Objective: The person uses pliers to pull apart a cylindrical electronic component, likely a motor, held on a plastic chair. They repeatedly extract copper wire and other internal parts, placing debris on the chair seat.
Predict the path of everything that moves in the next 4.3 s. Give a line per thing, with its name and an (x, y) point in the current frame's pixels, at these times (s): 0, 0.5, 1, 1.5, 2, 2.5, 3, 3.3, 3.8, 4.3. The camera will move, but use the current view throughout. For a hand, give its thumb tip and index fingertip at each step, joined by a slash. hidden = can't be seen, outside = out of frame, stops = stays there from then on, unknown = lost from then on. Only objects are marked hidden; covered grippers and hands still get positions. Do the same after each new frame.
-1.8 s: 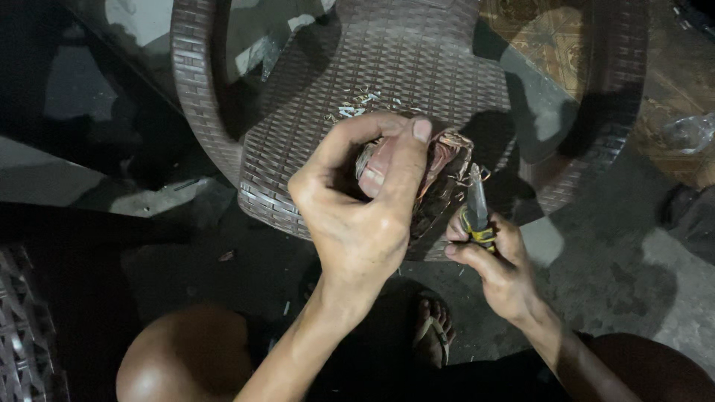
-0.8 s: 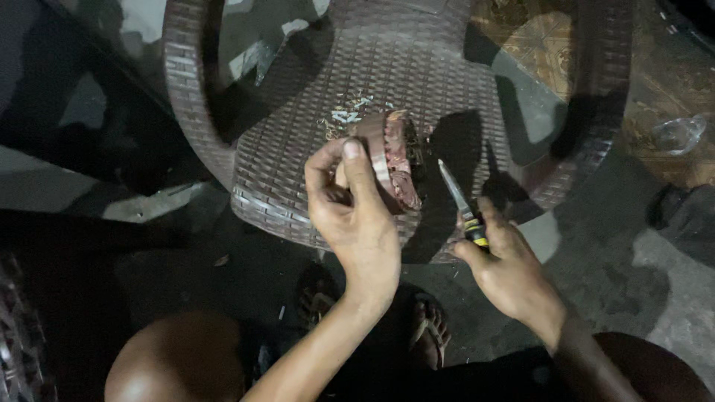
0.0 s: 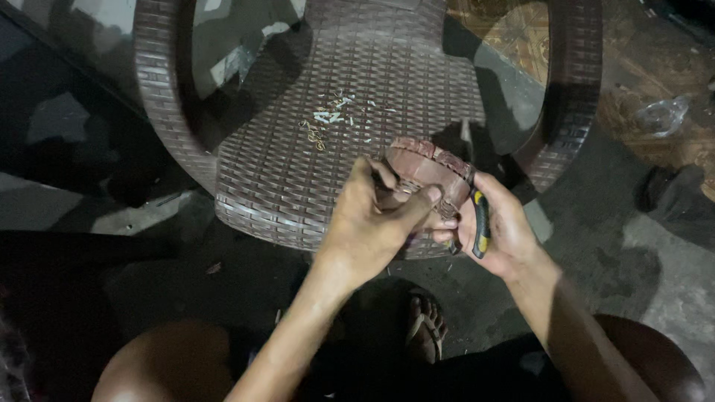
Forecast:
cylindrical motor stator with copper windings: (428, 179) (411, 190) (364, 186) (370, 187) (366, 182) (363, 187) (364, 187) (365, 195) (362, 185) (363, 183)
yellow and black needle-nose pliers: (474, 201) (455, 204) (455, 234) (396, 246) (383, 228) (378, 231) (376, 228) (369, 227) (367, 224) (363, 230)
left hand: (438, 187)/(402, 176) (407, 169)/(395, 165) (322, 138)/(329, 176) (330, 137)/(354, 155) (333, 131)/(353, 149) (324, 136)/(345, 153) (325, 138)/(351, 156) (328, 144)/(357, 167) (310, 133)/(346, 154) (315, 135)/(339, 164)
right hand: (473, 168)/(434, 177) (452, 181)/(415, 203) (462, 255)/(466, 210) (395, 261)/(417, 258) (373, 239)/(394, 202) (374, 246)/(390, 221) (366, 245)/(385, 223) (359, 235)/(383, 221) (360, 234)/(377, 238) (354, 230)/(369, 236)

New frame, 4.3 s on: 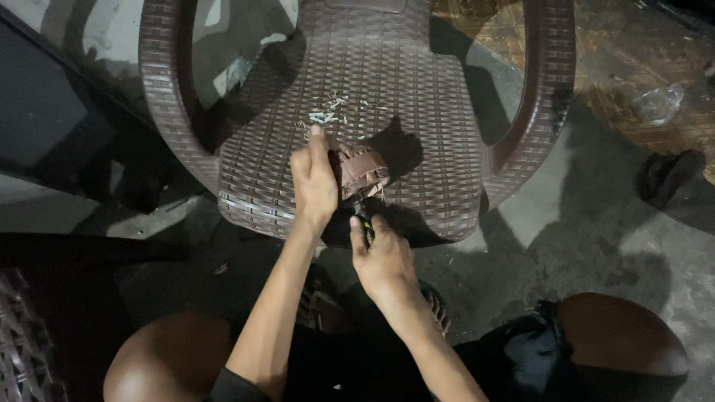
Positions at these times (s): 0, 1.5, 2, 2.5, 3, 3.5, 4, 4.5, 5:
cylindrical motor stator with copper windings: (361, 174) (356, 170) (329, 168) (342, 160) (348, 157) (353, 158) stops
yellow and black needle-nose pliers: (363, 219) (369, 203) (368, 213) (368, 210) (385, 222) (390, 215) (387, 209) (379, 220) (388, 221)
left hand: (314, 131)/(338, 158) (304, 139)/(321, 170) (283, 145)/(307, 146) (294, 126)/(307, 167) (302, 128)/(314, 171) (307, 129)/(317, 173) (312, 131)/(323, 171) (313, 132)/(323, 175) (312, 127)/(318, 172)
right hand: (354, 218)/(369, 225) (365, 207)/(373, 235) (380, 205)/(372, 227) (386, 210)/(361, 229) (372, 235)/(409, 209) (386, 239)/(401, 222) (381, 234)/(398, 218) (376, 233)/(399, 222) (381, 249)/(383, 246)

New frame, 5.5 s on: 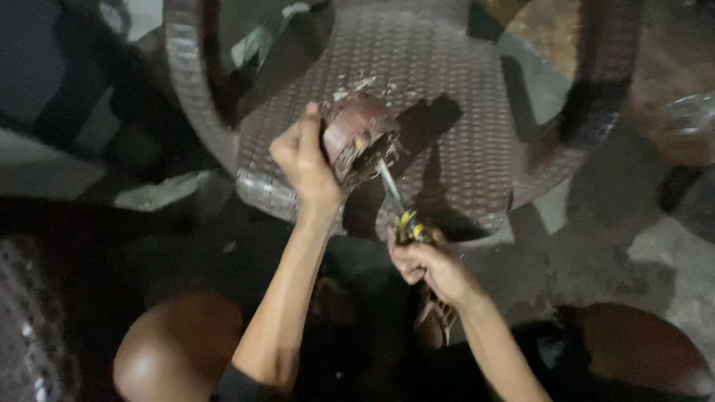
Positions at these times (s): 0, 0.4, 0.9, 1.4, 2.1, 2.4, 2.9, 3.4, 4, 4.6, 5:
cylindrical motor stator with copper windings: (361, 141) (366, 140) (364, 145) (363, 146) (357, 145) (365, 144) (370, 149) (369, 153) (370, 151) (371, 157) (377, 152)
left hand: (310, 112)/(318, 157) (320, 114)/(328, 158) (311, 110)/(326, 148) (318, 110)/(329, 141) (318, 117)/(331, 137) (328, 122)/(333, 151) (333, 129)/(332, 155) (343, 117)/(354, 137) (348, 115)/(359, 137) (360, 121)/(364, 139) (373, 158)/(363, 116)
right hand: (395, 254)/(388, 250) (395, 255)/(391, 244) (404, 250)/(433, 201) (408, 252)/(432, 209) (407, 246)/(426, 205) (401, 253)/(424, 215) (396, 257)/(389, 245) (417, 263)/(435, 231) (405, 247)/(428, 215) (403, 231)/(421, 199) (408, 243)/(425, 217)

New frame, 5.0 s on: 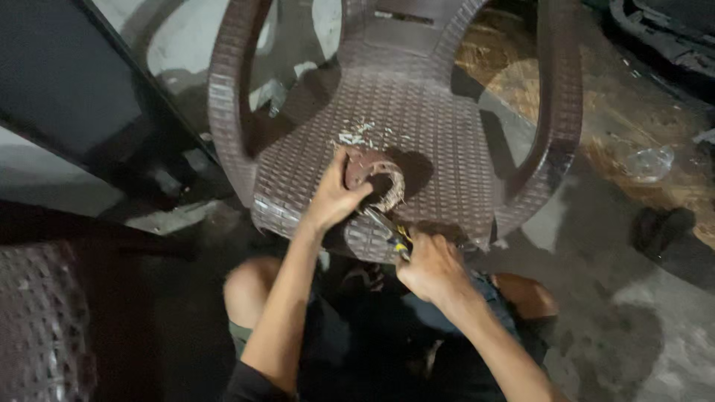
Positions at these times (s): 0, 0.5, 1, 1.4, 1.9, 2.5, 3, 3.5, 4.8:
cylindrical motor stator with copper windings: (375, 180) (377, 184) (376, 185) (376, 186) (376, 187) (373, 192) stops
yellow and black needle-nose pliers: (397, 234) (397, 239) (396, 237) (390, 241) (391, 243) (391, 245) (387, 246) (396, 248) (395, 247)
left hand: (372, 184)/(365, 150) (364, 191)/(346, 156) (364, 192)/(342, 157) (363, 192)/(345, 155) (363, 193)/(344, 157) (361, 202)/(353, 169) (358, 206)/(342, 165) (366, 205)/(346, 162) (364, 204)/(348, 161)
right hand: (399, 259)/(414, 239) (398, 259)/(407, 259) (407, 267)/(419, 264) (392, 256)/(406, 249) (391, 259)/(404, 252) (403, 266)/(397, 268) (394, 267)/(381, 271) (398, 274)/(400, 272) (391, 262)/(408, 216)

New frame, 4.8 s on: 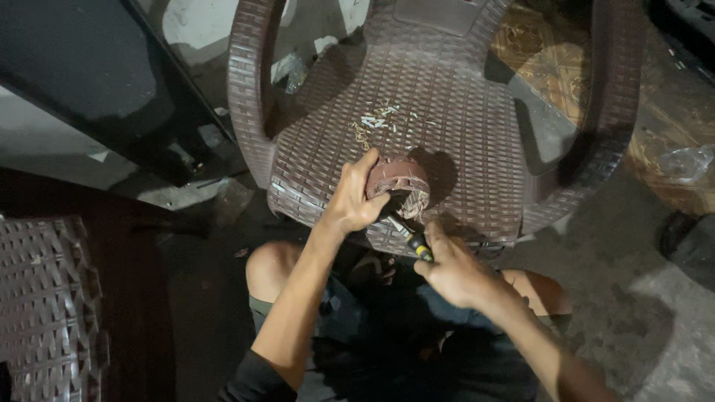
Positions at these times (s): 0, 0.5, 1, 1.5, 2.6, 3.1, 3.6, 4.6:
yellow and black needle-nose pliers: (417, 242) (419, 239) (415, 247) (412, 251) (412, 239) (403, 240) (414, 258) (407, 243)
left hand: (385, 195)/(370, 149) (382, 201)/(368, 154) (385, 201)/(370, 155) (385, 200)/(373, 156) (384, 206)/(380, 169) (385, 201)/(370, 152) (384, 199)/(376, 167) (390, 201)/(375, 163)
right hand: (411, 257)/(432, 210) (427, 249)/(435, 258) (406, 269)/(431, 233) (411, 274)/(439, 245) (431, 240)/(427, 252) (419, 243)/(410, 249) (409, 278)/(439, 250) (413, 269)/(431, 248)

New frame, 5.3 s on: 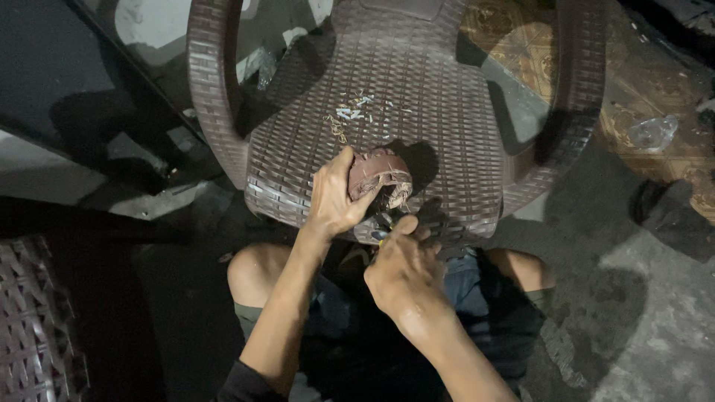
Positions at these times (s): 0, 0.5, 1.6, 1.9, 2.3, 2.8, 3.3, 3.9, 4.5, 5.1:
cylindrical motor stator with copper windings: (380, 180) (381, 178) (378, 179) (377, 179) (376, 177) (366, 180) (373, 197) (374, 197) (375, 192) (371, 179)
yellow and black needle-nose pliers: (385, 229) (388, 231) (385, 219) (379, 219) (385, 236) (493, 241) (402, 158) (383, 159) (392, 157) (410, 166)
left hand: (380, 183)/(355, 165) (381, 180)/(356, 165) (375, 185)/(355, 158) (376, 185)/(358, 160) (371, 177)/(356, 159) (355, 182)/(350, 156) (363, 197)/(362, 168) (364, 201)/(365, 169) (361, 187)/(372, 158) (350, 160)/(357, 143)
right hand: (384, 260)/(410, 228) (388, 263)/(415, 231) (382, 228)/(392, 238) (391, 219)/(387, 229) (395, 250)/(372, 253) (492, 273)/(478, 252) (402, 183)/(390, 168) (414, 187)/(394, 156) (397, 191)/(391, 166) (386, 188)/(407, 176)

